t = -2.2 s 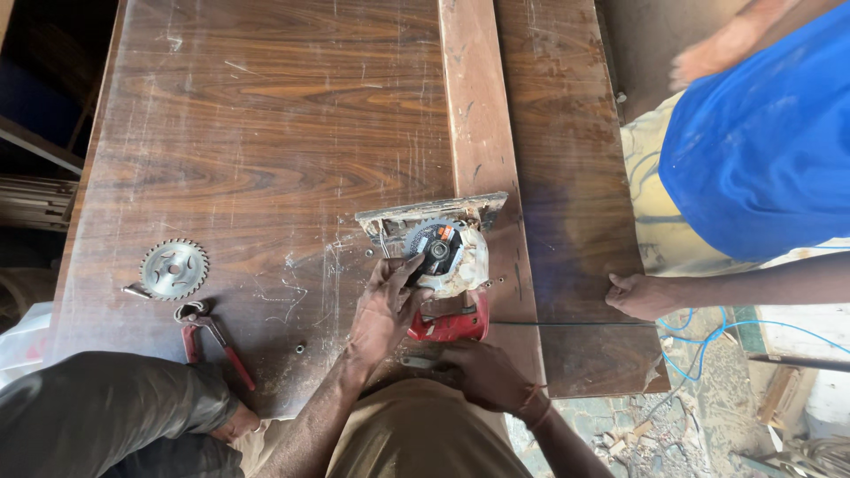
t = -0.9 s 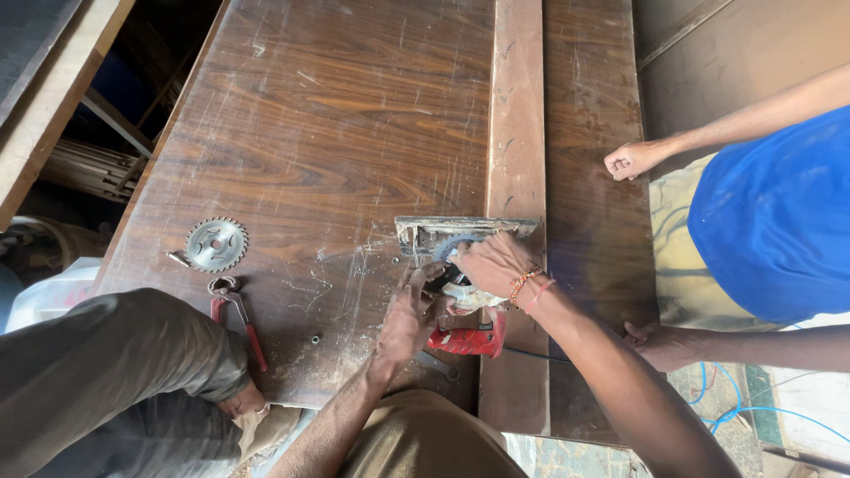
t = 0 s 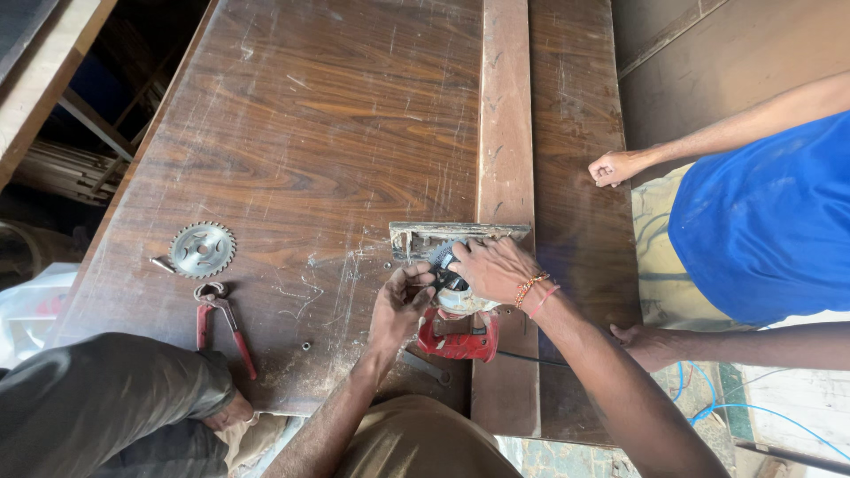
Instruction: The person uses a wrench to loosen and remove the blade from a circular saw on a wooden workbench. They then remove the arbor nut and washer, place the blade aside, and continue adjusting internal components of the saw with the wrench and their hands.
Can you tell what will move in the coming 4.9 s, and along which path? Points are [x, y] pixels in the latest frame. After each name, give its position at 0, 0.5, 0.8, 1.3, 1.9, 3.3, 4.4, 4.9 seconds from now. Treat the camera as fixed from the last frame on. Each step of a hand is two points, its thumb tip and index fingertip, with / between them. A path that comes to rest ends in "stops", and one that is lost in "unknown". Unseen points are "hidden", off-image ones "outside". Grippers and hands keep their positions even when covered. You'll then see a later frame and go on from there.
circular saw with red handle: [458, 287] [461, 286] [461, 292] [463, 288] [463, 283] [459, 281] [474, 276] [476, 278]
right hand: [453, 265]/[469, 254] [448, 263]/[472, 268] [454, 268]/[469, 266] [455, 266]/[468, 256] [457, 265]/[462, 249] [453, 258]/[467, 251] [471, 257]/[480, 248] [471, 256]/[486, 258]

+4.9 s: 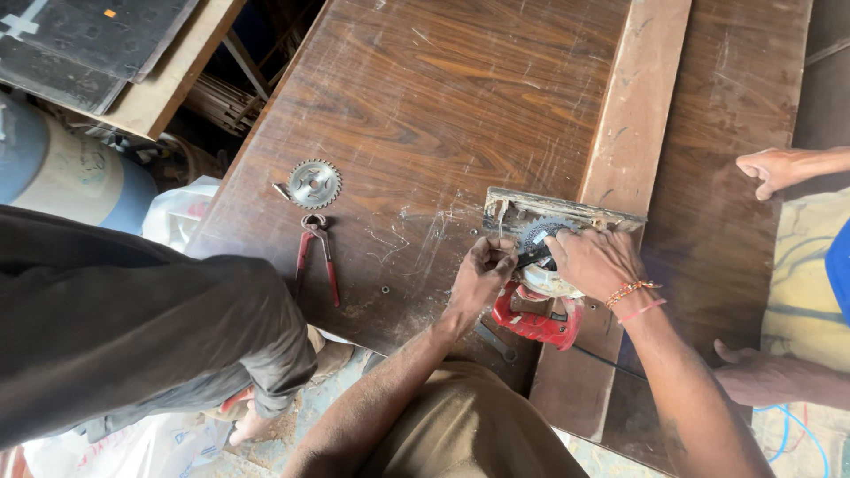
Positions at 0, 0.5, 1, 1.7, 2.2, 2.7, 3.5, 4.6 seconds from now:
saw blade with black and orange label: [546, 243] [539, 242] [544, 254] [544, 254] [546, 262] [485, 221] [410, 234] [410, 234]
short black wrench: [529, 258] [522, 257] [496, 240] [420, 266] stops
left hand: [515, 257]/[511, 247] [511, 253]/[520, 250] [466, 244]/[481, 244] [421, 253]/[419, 257] [523, 253]/[518, 267] [451, 215]/[459, 228] [381, 237]/[366, 216] [489, 303]/[500, 295]
right hand: [553, 242]/[569, 248] [545, 229]/[565, 238] [591, 233]/[590, 221] [634, 360]/[630, 352] [629, 376]/[624, 370] [621, 371]/[617, 366] [560, 260]/[559, 237] [551, 261]/[553, 261]

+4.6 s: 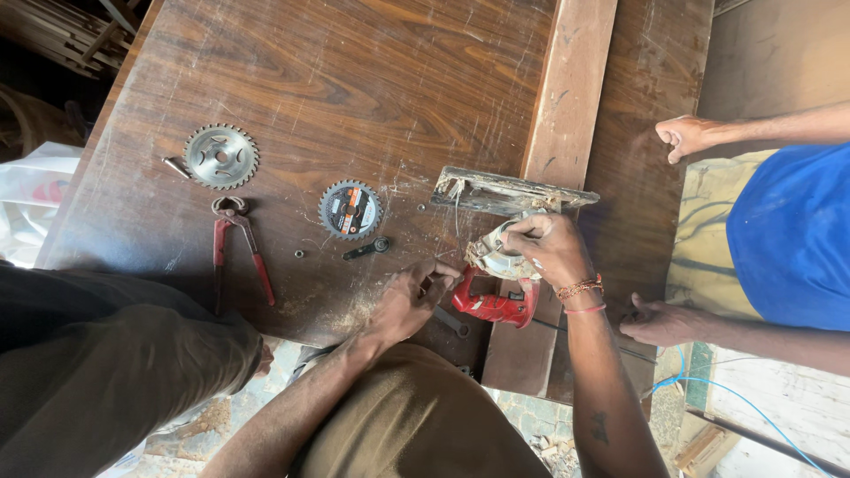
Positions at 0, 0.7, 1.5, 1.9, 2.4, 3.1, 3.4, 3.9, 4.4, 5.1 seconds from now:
left hand: [442, 285]/[453, 275] [483, 282]/[486, 257] [484, 276]/[483, 258] [455, 264]/[459, 257] [467, 244]/[461, 254] [447, 236]/[457, 258] [450, 250]/[465, 264] [459, 269]/[461, 272] [446, 258]/[452, 261] [454, 272]/[464, 271]
right hand: [504, 238]/[505, 237] [498, 244]/[507, 242] [494, 269]/[501, 247] [490, 275]/[496, 247] [482, 276]/[477, 258] [477, 300]/[479, 275] [474, 300]/[480, 272] [472, 300]/[474, 276] [486, 301]/[478, 279] [475, 287]/[469, 266]

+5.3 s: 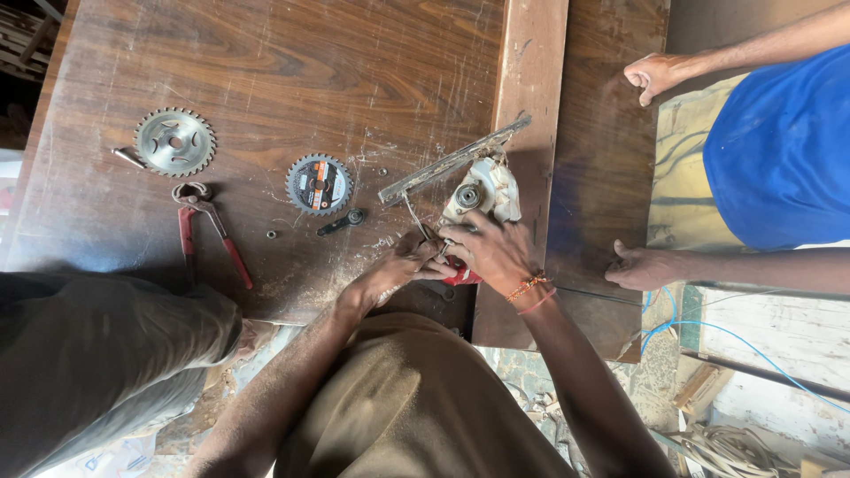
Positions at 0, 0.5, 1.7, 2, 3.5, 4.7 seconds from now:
circular saw with red handle: [471, 200] [471, 190] [459, 177] [460, 172] [471, 191] [480, 192]
small metal sleeve nut: [271, 234] [271, 234] [271, 234] hidden [447, 252] [458, 255]
left hand: [435, 236]/[445, 238] [446, 247]/[444, 237] [317, 242]/[322, 246] [275, 242]/[265, 228] [427, 264]/[426, 249] [434, 272]/[435, 260]
right hand: [450, 252]/[443, 231] [460, 237]/[457, 200] [448, 241]/[438, 189] [450, 228]/[444, 183] [459, 252]/[453, 215] [469, 252]/[464, 223]

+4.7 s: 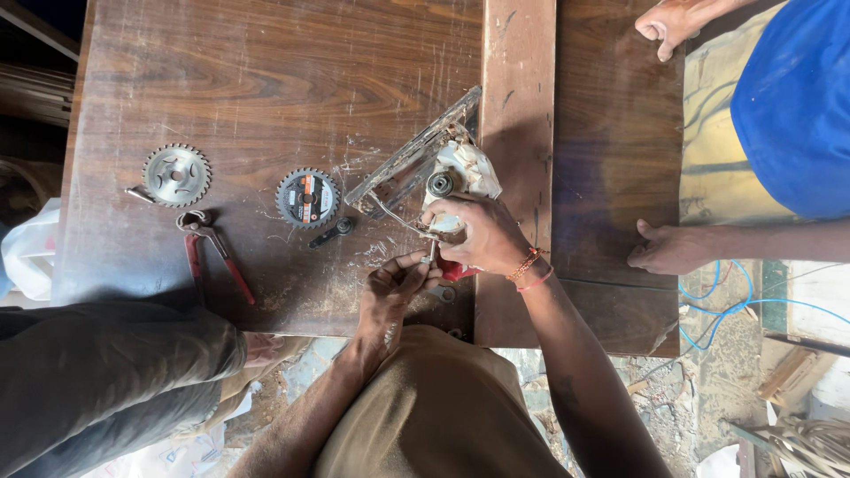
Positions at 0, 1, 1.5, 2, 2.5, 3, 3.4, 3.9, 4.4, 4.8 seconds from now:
left hand: [421, 270]/[424, 258] [426, 258]/[428, 249] [432, 247]/[438, 252] [431, 247]/[431, 251] [435, 253]/[433, 255] [427, 253]/[426, 255] [426, 253]/[428, 256] [430, 250]/[414, 216] [445, 240]/[440, 213] [437, 247]/[436, 223]
right hand: [443, 247]/[431, 218] [442, 243]/[425, 217] [436, 251]/[423, 219] [445, 244]/[421, 213] [443, 245]/[421, 213] [450, 257]/[440, 202] [512, 230]/[515, 216] [517, 237]/[525, 233] [503, 276]/[507, 272] [430, 266]/[435, 261]

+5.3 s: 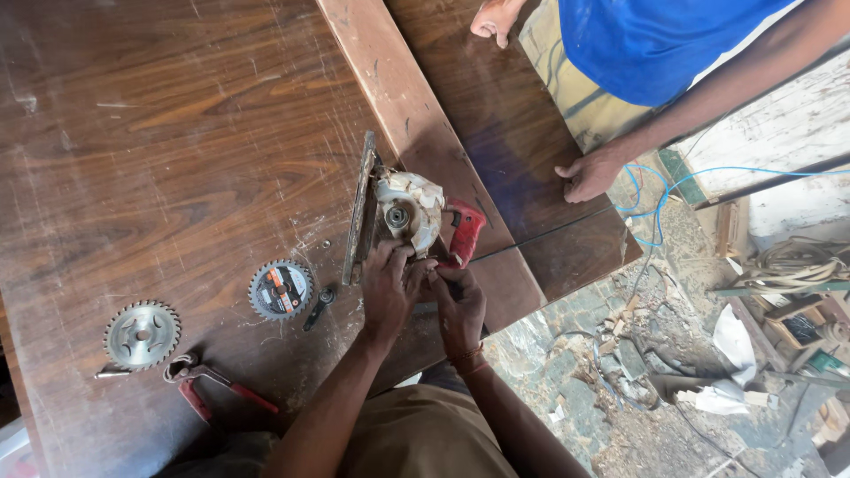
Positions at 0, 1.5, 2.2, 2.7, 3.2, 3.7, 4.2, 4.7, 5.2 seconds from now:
right hand: [434, 278]/[433, 276] [448, 299]/[444, 275] [440, 295]/[432, 281] [445, 290]/[443, 266] [438, 292]/[438, 266] [452, 285]/[447, 262] [457, 273]/[454, 253] [468, 270]/[460, 253] [449, 271]/[432, 270]

